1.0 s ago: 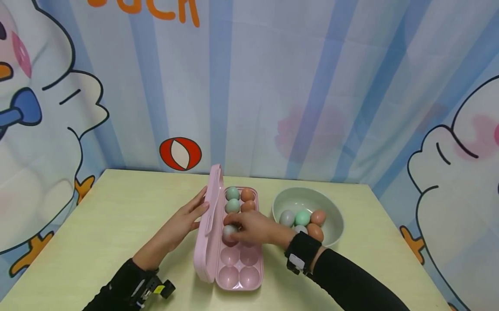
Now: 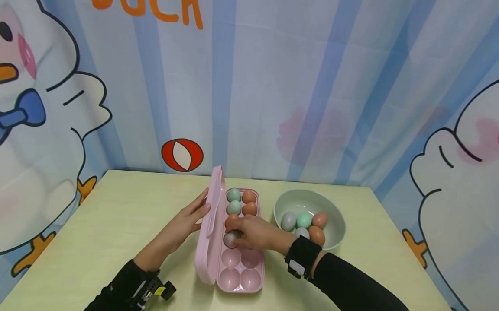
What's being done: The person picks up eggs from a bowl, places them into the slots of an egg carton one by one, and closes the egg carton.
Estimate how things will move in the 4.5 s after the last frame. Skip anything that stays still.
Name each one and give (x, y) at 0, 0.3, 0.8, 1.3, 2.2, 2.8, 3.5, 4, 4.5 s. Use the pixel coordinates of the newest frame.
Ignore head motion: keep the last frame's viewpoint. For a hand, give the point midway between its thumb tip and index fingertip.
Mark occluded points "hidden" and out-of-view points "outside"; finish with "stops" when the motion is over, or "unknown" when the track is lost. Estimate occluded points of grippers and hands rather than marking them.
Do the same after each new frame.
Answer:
mint green egg: (304, 220) (304, 220) (304, 220) (304, 220) (304, 220) (303, 218) (302, 216) (300, 211) (296, 201)
right hand: (231, 233) (233, 230) (248, 219) (262, 203) (291, 207) (295, 213) (295, 210) (293, 206) (290, 197)

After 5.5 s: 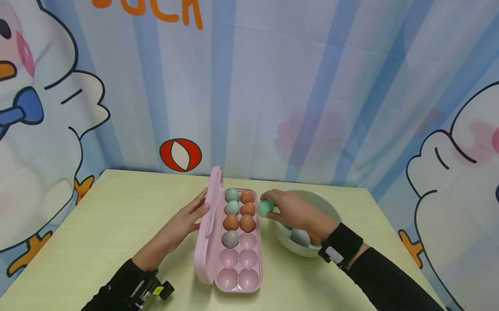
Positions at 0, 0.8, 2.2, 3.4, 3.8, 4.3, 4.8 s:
mint green egg: (265, 207) (249, 229) (247, 239) stops
right hand: (262, 204) (246, 222) (245, 233) (247, 227) (257, 210) (276, 201) (291, 206)

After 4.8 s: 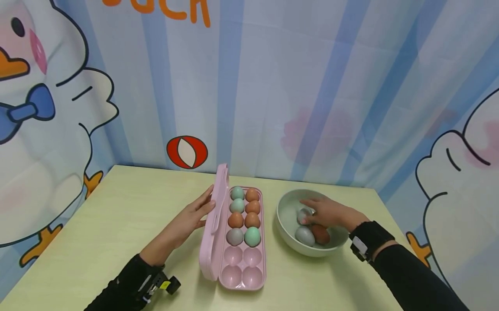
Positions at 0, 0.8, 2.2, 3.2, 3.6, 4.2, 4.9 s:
gray egg: (304, 216) (302, 213) (298, 213) (281, 208) (264, 215) (244, 233) (235, 250)
right hand: (296, 206) (298, 208) (293, 208) (277, 204) (260, 212) (243, 228) (234, 243)

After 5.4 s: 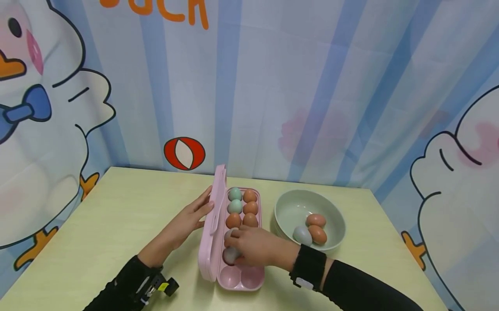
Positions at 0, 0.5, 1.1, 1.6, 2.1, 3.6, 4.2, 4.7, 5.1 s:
right hand: (233, 246) (231, 247) (231, 247) (231, 248) (234, 241) (285, 215) (290, 225) stops

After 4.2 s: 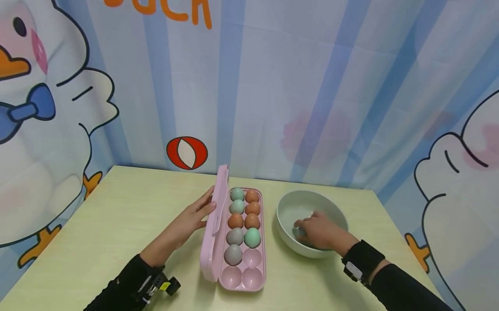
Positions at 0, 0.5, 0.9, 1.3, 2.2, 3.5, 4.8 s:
gray egg: (300, 232) (301, 235) (300, 231) (298, 224) (276, 227) (256, 253) (251, 257)
right hand: (292, 226) (295, 227) (293, 223) (290, 219) (271, 223) (251, 247) (250, 251)

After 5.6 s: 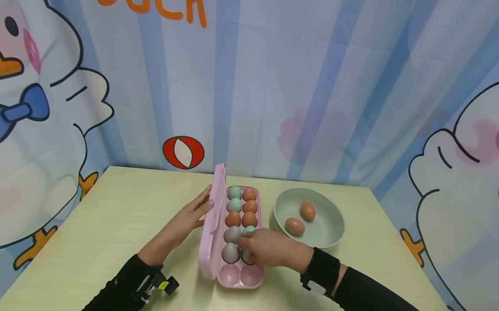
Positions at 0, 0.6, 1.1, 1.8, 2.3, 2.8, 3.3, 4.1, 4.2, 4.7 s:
brown egg: (308, 211) (308, 211) (307, 210) (306, 209) (306, 213) (308, 214) (308, 212) (288, 209) (284, 210) (268, 219)
right hand: (247, 246) (260, 219) (280, 201) (295, 203) (298, 208) (299, 211) (300, 210) (284, 207) (280, 208) (264, 217)

